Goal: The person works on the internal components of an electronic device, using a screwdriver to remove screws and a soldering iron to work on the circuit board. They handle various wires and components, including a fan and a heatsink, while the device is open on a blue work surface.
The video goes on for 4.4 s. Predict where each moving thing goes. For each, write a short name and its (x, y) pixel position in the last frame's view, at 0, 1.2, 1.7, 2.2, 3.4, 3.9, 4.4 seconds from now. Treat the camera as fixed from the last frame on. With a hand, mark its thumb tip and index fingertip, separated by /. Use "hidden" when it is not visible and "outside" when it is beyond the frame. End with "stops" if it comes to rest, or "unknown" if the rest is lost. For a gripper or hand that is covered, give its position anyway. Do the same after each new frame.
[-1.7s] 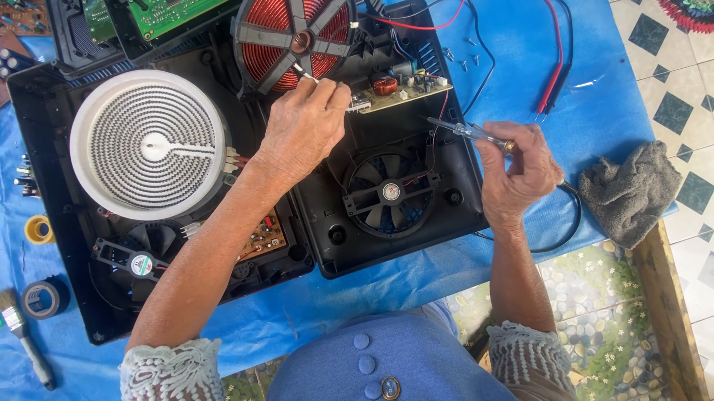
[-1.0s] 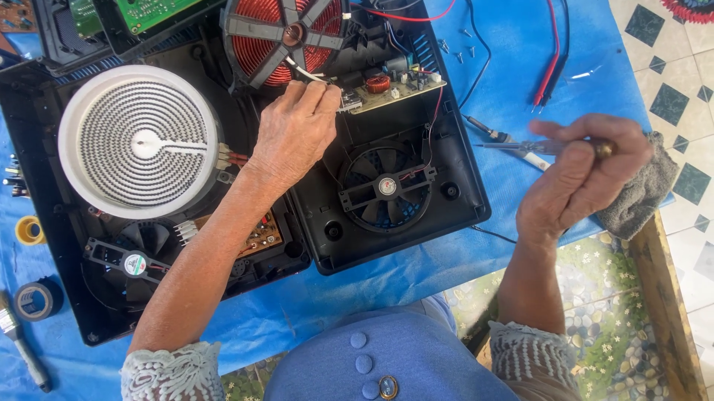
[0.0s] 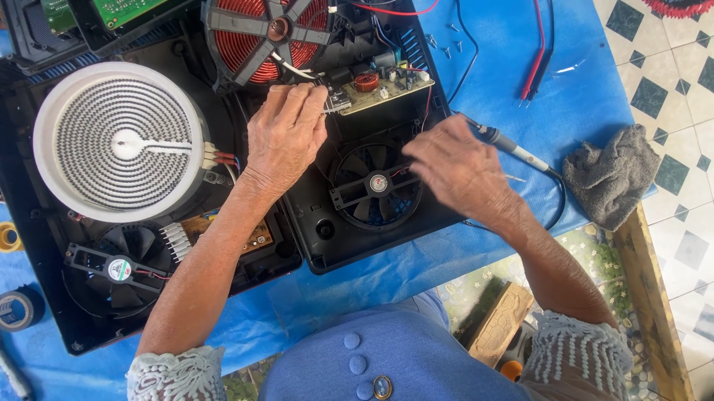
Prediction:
black cooling fan with bracket: (377, 184) (417, 46) hidden hidden (481, 60) (472, 45) (452, 78)
circuit board with heatsink: (373, 88) (343, 65) (348, 45) (347, 59) (383, 74) (359, 75) (367, 95)
copper induction coil: (277, 29) (275, 23) (265, 9) (272, 23) (277, 41) stops
left hand: (319, 112)/(322, 93) (312, 70)/(311, 42) (303, 44)/(287, 19) (309, 68)/(293, 49) (326, 97)/(323, 95) (302, 90)/(290, 77) (309, 110)/(301, 92)
right hand: (410, 164)/(406, 152) (421, 62)/(421, 30) unknown

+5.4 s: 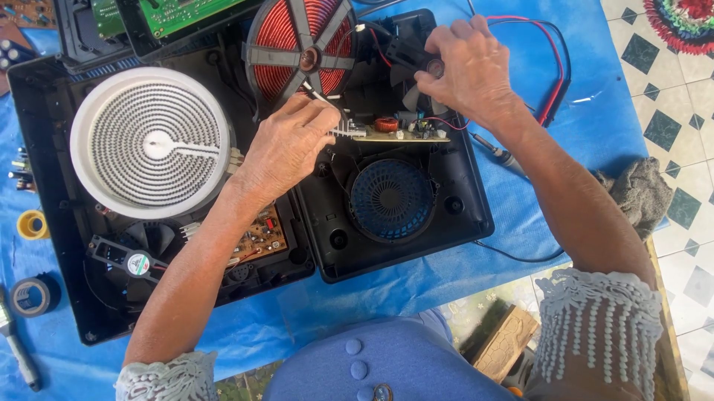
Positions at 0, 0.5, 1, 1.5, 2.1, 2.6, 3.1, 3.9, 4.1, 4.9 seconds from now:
clear-handled tester screwdriver: hidden (437, 177) (408, 161) (406, 153) (407, 158) (430, 152) (428, 143) (429, 144) (431, 148) (583, 145)
circuit board with heatsink: (388, 131) (385, 117) (387, 108) (389, 107) (389, 107) (389, 104) (389, 105) (390, 106) (391, 105) (389, 134)
left hand: (328, 135)/(330, 126) (333, 118)/(328, 110) (335, 106)/(332, 89) (340, 107)/(335, 88) (339, 108)/(333, 86) (337, 106)/(332, 84) (336, 104)/(332, 83) (336, 106)/(332, 86) (338, 106)/(333, 85) (333, 147)/(333, 128)
right hand: (427, 73)/(436, 54) (360, 175)/(353, 181) (339, 158)/(347, 153) (341, 151)/(345, 150) (337, 155)/(343, 150) (353, 134)/(348, 135) (368, 148)/(362, 145) (358, 137)/(363, 138) (365, 136)/(364, 141) (525, 83)/(521, 83)

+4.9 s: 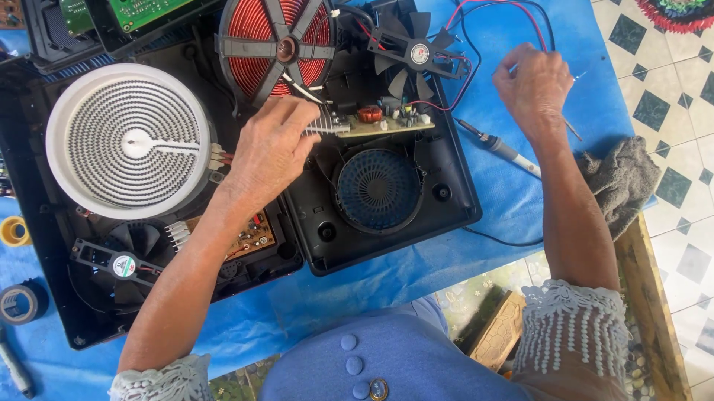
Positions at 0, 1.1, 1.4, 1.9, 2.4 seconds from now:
clear-handled tester screwdriver: (569, 127) (499, 134) (488, 154) (477, 165) hidden
black cooling fan with bracket: (418, 53) (418, 53) (428, 66) (424, 74) (424, 76)
circuit board with heatsink: (371, 123) (355, 134) (347, 154) (348, 165) (351, 166)
copper induction coil: (283, 49) (283, 49) (286, 59) stops
left hand: (316, 138)/(313, 119) (304, 148)/(304, 148) (295, 165)/(294, 168) (301, 176)/(299, 182) (311, 188)/(308, 184)
right hand: (509, 66)/(506, 66) (406, 133)/(401, 131) (398, 157)/(391, 155) (392, 171)/(391, 168) (437, 164)/(429, 152)

